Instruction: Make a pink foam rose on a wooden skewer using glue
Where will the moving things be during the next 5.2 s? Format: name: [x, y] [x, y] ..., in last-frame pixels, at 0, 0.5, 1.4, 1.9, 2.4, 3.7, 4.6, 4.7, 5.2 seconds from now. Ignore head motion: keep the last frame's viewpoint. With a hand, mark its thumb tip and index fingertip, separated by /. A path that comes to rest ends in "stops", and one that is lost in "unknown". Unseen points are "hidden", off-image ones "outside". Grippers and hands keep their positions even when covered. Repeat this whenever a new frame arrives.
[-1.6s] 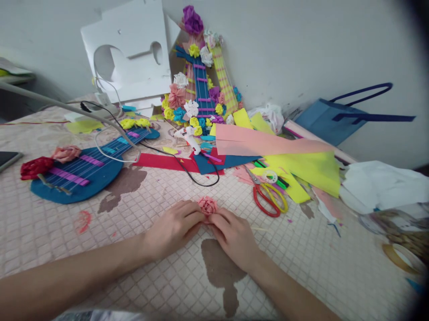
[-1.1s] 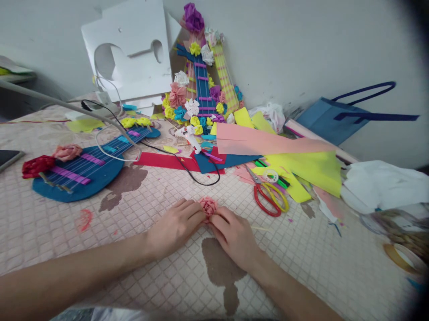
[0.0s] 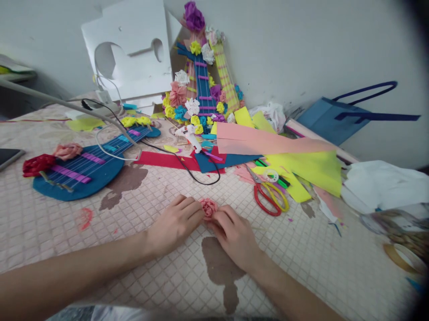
pink paper rose: [208, 209] [208, 209] [191, 200] [168, 197] [158, 196] stops
wooden skewer: hidden hidden [250, 207] [241, 190] [230, 193] stops
white hot glue gun: [190, 136] [190, 136] [190, 136] [190, 136] [190, 136] [189, 211] [183, 211] stops
left hand: [204, 221]/[202, 222] [204, 218]/[202, 221] [181, 207]/[186, 207] [152, 204]/[162, 207] [138, 206]/[152, 208] [142, 207]/[148, 211] [145, 208]/[148, 212] [145, 208]/[147, 212] [143, 205]/[146, 212]
right hand: [211, 222]/[211, 221] [212, 220]/[209, 224] [258, 213]/[254, 214] [245, 191]/[242, 191] [201, 149]/[205, 144] [196, 215]/[197, 216] stops

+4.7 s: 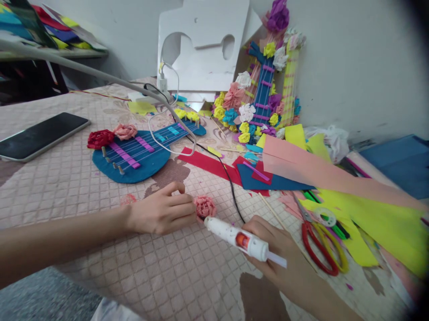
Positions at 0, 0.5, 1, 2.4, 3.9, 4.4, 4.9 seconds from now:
white hot glue gun: [238, 239] [240, 241] [249, 244] [236, 137] stops
left hand: [192, 216]/[191, 221] [193, 214]/[190, 220] [192, 209]/[196, 213] [199, 210]/[196, 213] [202, 213]/[203, 204] [199, 208]/[205, 195] [197, 212]/[207, 194]
right hand: [245, 242]/[245, 244] [245, 244]/[246, 246] [251, 249]/[247, 247] [234, 148]/[236, 143] [211, 214]/[213, 186] [211, 214]/[212, 186] [206, 216]/[210, 187]

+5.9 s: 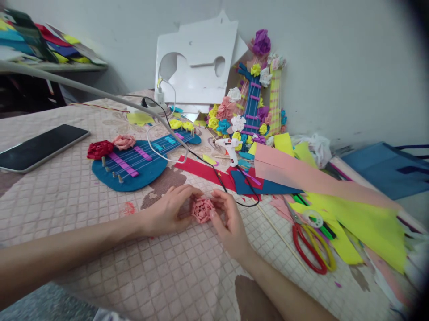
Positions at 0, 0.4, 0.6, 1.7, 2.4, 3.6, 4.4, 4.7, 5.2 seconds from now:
pink paper rose: [202, 210] [202, 209] [203, 209] [206, 172] [205, 175] [205, 175] [235, 218] [237, 218] [227, 199]
left hand: [195, 217]/[202, 200] [194, 217]/[208, 196] [195, 217]/[207, 196] [205, 180]/[206, 158] [205, 181]/[205, 159] [207, 183]/[205, 161] [225, 221]/[236, 196] [223, 221]/[236, 197] [220, 204]/[229, 180]
right hand: [214, 212]/[214, 193] [214, 210]/[214, 193] [218, 207]/[218, 193] [249, 238]/[244, 224] [245, 240]/[241, 226] [243, 241]/[237, 229] [238, 235]/[248, 207] [238, 233]/[247, 206] [247, 232]/[253, 209]

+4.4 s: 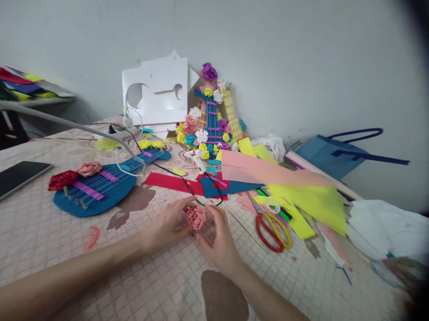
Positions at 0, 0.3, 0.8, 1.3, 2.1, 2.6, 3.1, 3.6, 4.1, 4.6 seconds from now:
pink paper rose: [196, 218] [197, 218] [188, 204] [173, 182] stops
small red paper rectangle: [220, 182] [220, 182] [220, 182] [220, 182] [228, 181] [192, 238] [192, 238] [194, 238] [211, 238] [214, 226]
left hand: [190, 224]/[196, 200] [188, 224]/[196, 200] [184, 210]/[189, 187] [172, 188]/[170, 168] [173, 190]/[172, 172] [172, 191]/[172, 173] [171, 192]/[172, 172] [186, 236]/[189, 225] [206, 225]/[207, 214] [206, 231]/[208, 215]
right hand: [202, 234]/[206, 206] [202, 232]/[205, 206] [208, 229]/[209, 207] [230, 212]/[226, 199] [237, 182]/[237, 183] [205, 251]/[199, 251] [214, 237]/[209, 239] [224, 225]/[220, 228] [210, 231]/[211, 231] [216, 221]/[217, 218]

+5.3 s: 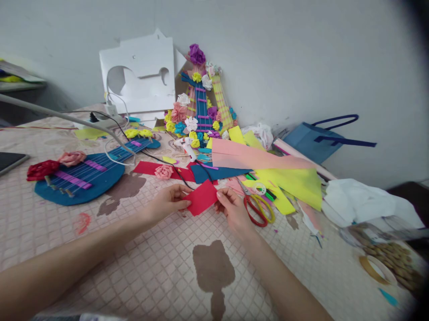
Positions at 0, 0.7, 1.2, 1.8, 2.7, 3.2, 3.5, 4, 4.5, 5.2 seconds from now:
small red paper rectangle: [201, 198] [197, 204] [193, 204] [191, 204] [191, 211] [201, 209] [200, 210] [199, 208] [193, 219] [194, 212]
red and yellow scissors: [254, 202] [252, 201] [251, 203] [239, 186] [231, 190] stops
left hand: [194, 204]/[191, 195] [194, 204]/[186, 209] [195, 204]/[189, 202] [193, 202]/[193, 198] [193, 207]/[196, 195] [191, 203]/[194, 193] [188, 207]/[197, 190] [185, 209]/[194, 206] [198, 210]/[194, 211] [192, 200]/[189, 199]
right hand: [218, 192]/[218, 195] [247, 199]/[250, 197] [250, 205]/[258, 205] [234, 193]/[237, 191] [230, 192]/[231, 186] [203, 205]/[205, 203] [203, 205]/[204, 203] [215, 195]/[207, 203] [198, 215]/[200, 212] [205, 206]/[205, 204]

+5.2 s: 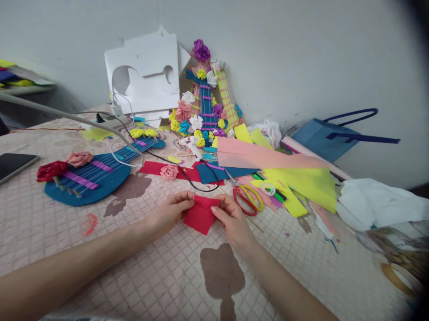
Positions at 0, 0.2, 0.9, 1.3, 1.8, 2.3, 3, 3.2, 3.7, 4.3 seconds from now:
small red paper rectangle: [201, 215] [199, 219] [197, 220] [196, 222] [197, 220] [196, 219] [194, 224] [196, 219] [195, 216] [197, 223]
left hand: [199, 202]/[195, 201] [195, 189]/[199, 201] [203, 211]/[198, 204] [203, 206]/[197, 212] [202, 205]/[196, 213] [203, 207]/[195, 216] [203, 206]/[193, 219] [200, 197]/[186, 213] [203, 206]/[187, 216] [204, 215]/[193, 224]
right hand: [212, 208]/[212, 206] [212, 211]/[208, 208] [205, 209]/[205, 213] [205, 208]/[207, 217] [207, 206]/[209, 217] [206, 207]/[208, 218] [203, 213]/[208, 221] [205, 209]/[209, 218] [207, 208]/[211, 217] [202, 211]/[207, 219]

